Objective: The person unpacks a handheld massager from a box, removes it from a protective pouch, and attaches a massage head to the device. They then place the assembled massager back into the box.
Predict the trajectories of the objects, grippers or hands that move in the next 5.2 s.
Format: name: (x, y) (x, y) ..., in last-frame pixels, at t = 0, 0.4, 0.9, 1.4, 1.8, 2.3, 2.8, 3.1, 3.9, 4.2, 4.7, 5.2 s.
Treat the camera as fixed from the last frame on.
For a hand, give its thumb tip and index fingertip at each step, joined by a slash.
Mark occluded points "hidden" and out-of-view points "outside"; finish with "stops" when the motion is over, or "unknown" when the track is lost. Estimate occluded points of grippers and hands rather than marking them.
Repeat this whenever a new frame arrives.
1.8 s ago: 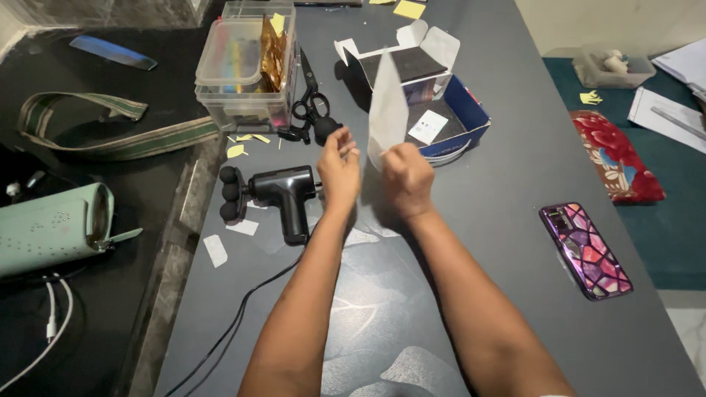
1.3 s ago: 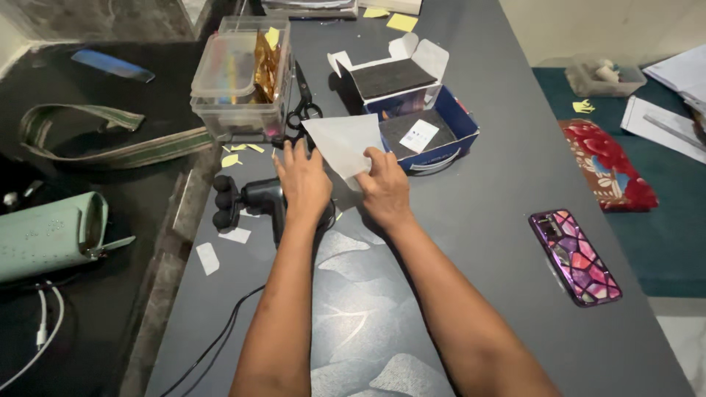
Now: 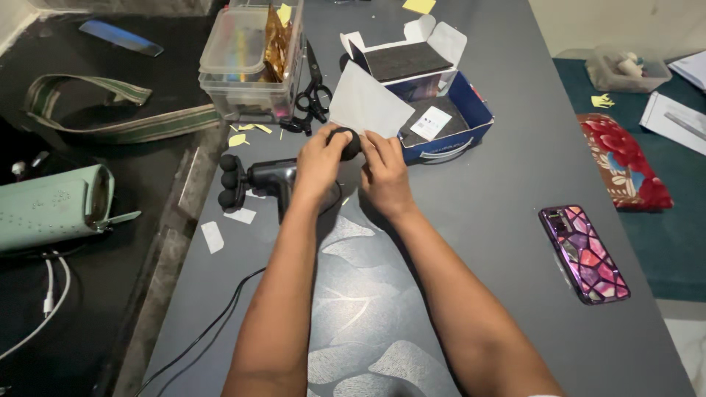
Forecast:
translucent white pouch: (367, 106) (368, 107) (364, 113) (368, 127) (363, 145) (358, 157) (366, 159) (369, 150) (369, 144) (376, 149) (372, 143) (373, 143)
black round ball massage head: (346, 143) (346, 144) (351, 142) (357, 140) (354, 140) (353, 152) (368, 159) (372, 157) (372, 152) stops
small black massage attachment: (290, 126) (290, 126) (290, 126) (290, 126) (290, 126) (290, 126) (290, 126) (297, 120) (320, 101) hidden hidden hidden
small black massage attachment: (299, 122) (299, 122) (299, 122) (299, 122) (299, 122) (299, 122) (299, 122) (299, 122) hidden hidden hidden (312, 129)
left hand: (345, 132)/(341, 128) (361, 148)/(335, 130) (347, 148)/(347, 142) (325, 148)/(329, 139) (340, 135)/(330, 109) (340, 158)/(342, 134) (345, 152)/(343, 139) (287, 137)/(290, 131) (329, 107)/(322, 93) (362, 138)/(358, 124) (306, 144)/(306, 121) (316, 147)/(310, 128)
right hand: (369, 165)/(361, 135) (367, 162)/(360, 133) (354, 166)/(351, 142) (378, 157)/(368, 136) (388, 155)/(380, 128) (351, 205)/(373, 127) (366, 182)/(383, 120) (371, 181)/(391, 122) (366, 177)/(395, 119) (366, 175)/(396, 119) stops

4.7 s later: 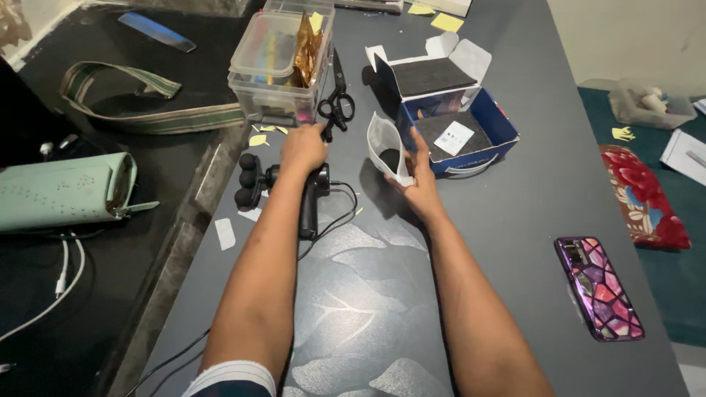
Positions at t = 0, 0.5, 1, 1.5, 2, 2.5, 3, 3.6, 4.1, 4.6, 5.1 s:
translucent white pouch: (388, 150) (389, 150) (389, 149) (392, 154) (384, 150) (387, 150) (387, 149) (388, 151) (384, 165) (370, 165) (392, 158)
small black massage attachment: hidden (329, 131) (350, 130) (379, 128) (381, 141) (382, 143) (382, 141) hidden hidden hidden hidden
small black massage attachment: (328, 133) hidden hidden hidden hidden (347, 141) (360, 107) (385, 143) hidden hidden hidden
left hand: (322, 145)/(324, 123) (332, 149)/(327, 129) (332, 153)/(320, 134) (385, 143)/(383, 117) (329, 128)/(331, 115) (341, 146)/(340, 117) (356, 117)/(360, 98) (359, 146)/(381, 119) (359, 151)/(366, 138) (343, 138)/(352, 114) (366, 158)/(364, 143)
right hand: (384, 180)/(415, 130) (385, 179)/(416, 129) (386, 178)/(416, 129) (385, 176)/(415, 127) (384, 175)/(414, 128) (385, 175)/(415, 129) (385, 173)/(415, 127) (393, 171)/(410, 130) (394, 176)/(397, 141) (406, 151)/(406, 156) (427, 147)/(428, 156)

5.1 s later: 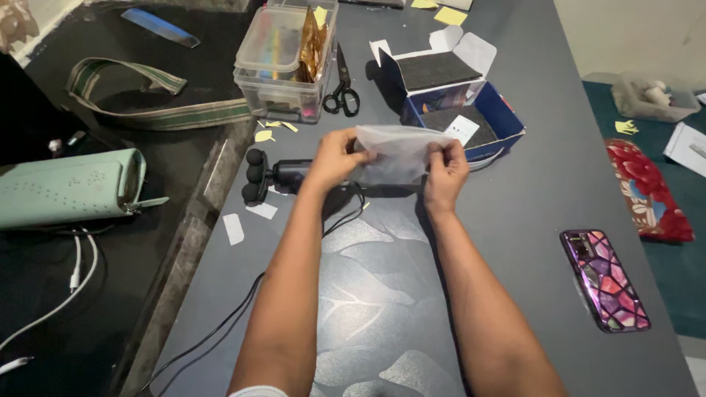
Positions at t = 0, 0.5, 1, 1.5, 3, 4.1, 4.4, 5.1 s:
translucent white pouch: (397, 154) (396, 156) (407, 169) (404, 169) (389, 146) (395, 122) (407, 145) (402, 141)
blue cardboard box: (456, 114) (456, 114) (456, 114) (456, 114) (456, 114) (420, 144) (413, 132) (413, 144)
left hand: (371, 155)/(369, 140) (371, 133)/(373, 100) (411, 146)/(410, 143) (406, 143)/(407, 136) (376, 137)/(367, 116) (397, 144)/(350, 89) (406, 153)/(387, 142) (404, 165)/(408, 149)
right hand: (433, 143)/(433, 152) (428, 143)/(431, 145) (417, 150)/(422, 148) (419, 147)/(420, 148) (398, 164)/(404, 143) (448, 142)/(464, 127) (446, 144)/(452, 133) (422, 151)/(428, 141)

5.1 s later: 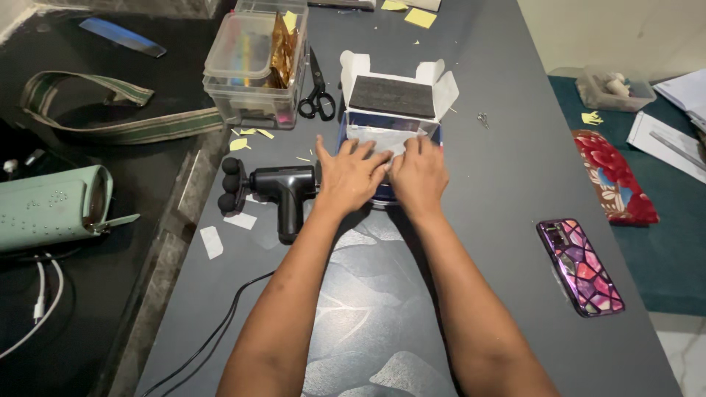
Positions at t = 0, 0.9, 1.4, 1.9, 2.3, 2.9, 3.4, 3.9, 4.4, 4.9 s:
translucent white pouch: (382, 142) (367, 161) (370, 175) stops
black massage gun: (288, 187) (288, 187) (288, 187) (288, 187) (288, 187) (285, 186) (297, 182) (303, 172) (313, 172) (297, 181)
black multi-ball massage head: (232, 185) (232, 185) (232, 180) (230, 179) (221, 186) (217, 183) (212, 176) (211, 183) (181, 175) (213, 175)
black charging cable: (265, 276) (265, 276) (265, 276) (265, 276) (265, 276) (265, 276) (249, 277) (255, 281) (252, 275) (255, 270)
left hand: (384, 166)/(387, 150) (347, 137)/(340, 118) (250, 175)/(228, 171) (236, 166)/(238, 174) (225, 164)/(234, 174) (219, 161)/(227, 170) (236, 179)/(235, 157) (241, 182)/(233, 157) (215, 176)/(189, 147) (236, 174)/(222, 155)
right hand: (402, 151)/(407, 141) (390, 149)/(399, 142) (308, 213)/(307, 204) (353, 187)/(358, 197) (370, 203)/(362, 201) (279, 215)/(308, 198) (274, 213)/(279, 206) (284, 204)/(289, 196) (291, 197)/(297, 200) (278, 205)/(283, 206)

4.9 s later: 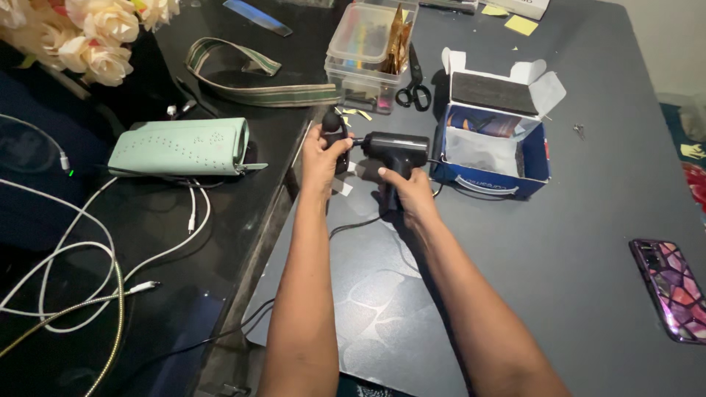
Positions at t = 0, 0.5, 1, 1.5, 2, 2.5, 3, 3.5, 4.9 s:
black massage gun: (398, 154) (398, 154) (371, 160) (388, 152) (395, 153) (395, 154) (395, 152) (395, 152) (402, 151)
black multi-ball massage head: (334, 138) (340, 152) (334, 152) (331, 154) (331, 149) (336, 148) (339, 149) (340, 149) (345, 143)
left hand: (348, 141)/(337, 124) (347, 140)/(344, 140) (349, 147)/(342, 138) (339, 142)/(345, 144) (344, 142)/(350, 147) (345, 134)/(347, 145) (347, 137)/(350, 148) (350, 138)/(354, 151) (358, 158)/(357, 137)
right hand: (381, 172)/(383, 174) (381, 170)/(385, 169) (364, 187)/(394, 143) (380, 174)/(393, 161) (397, 164)/(391, 167) (397, 165)/(394, 169) (393, 167)/(393, 167) (395, 168)/(393, 166) (399, 162)/(394, 169)

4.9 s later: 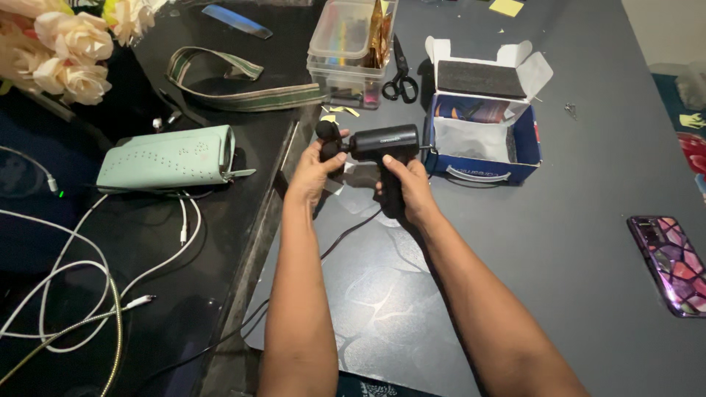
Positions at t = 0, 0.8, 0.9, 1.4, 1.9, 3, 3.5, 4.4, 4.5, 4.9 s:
black massage gun: (388, 148) (381, 150) (384, 147) (390, 143) (383, 150) (361, 168) (377, 164) (356, 171) (363, 165) (368, 165)
black multi-ball massage head: (331, 144) (328, 151) (329, 145) (337, 141) (332, 148) (309, 155) (332, 147) (315, 142) (313, 145) (313, 152)
black charging cable: (349, 232) (349, 229) (348, 230) (353, 227) (350, 231) (337, 232) (334, 223) (344, 231) stops
left hand: (347, 158)/(345, 136) (326, 152)/(323, 122) (334, 155)/(323, 115) (348, 143)/(331, 133) (321, 134)/(334, 144) (289, 129)/(335, 142) (323, 144)/(334, 119) (288, 126)/(323, 130) (280, 133)/(314, 132) (283, 137)/(312, 137)
right hand: (387, 159)/(383, 166) (375, 167)/(378, 167) (382, 164)/(382, 156) (384, 158)/(384, 152) (378, 168)/(382, 159) (356, 189)/(366, 160) (389, 157)/(365, 176) (343, 191)/(357, 159) (354, 171)/(349, 180) (363, 169)/(355, 174)

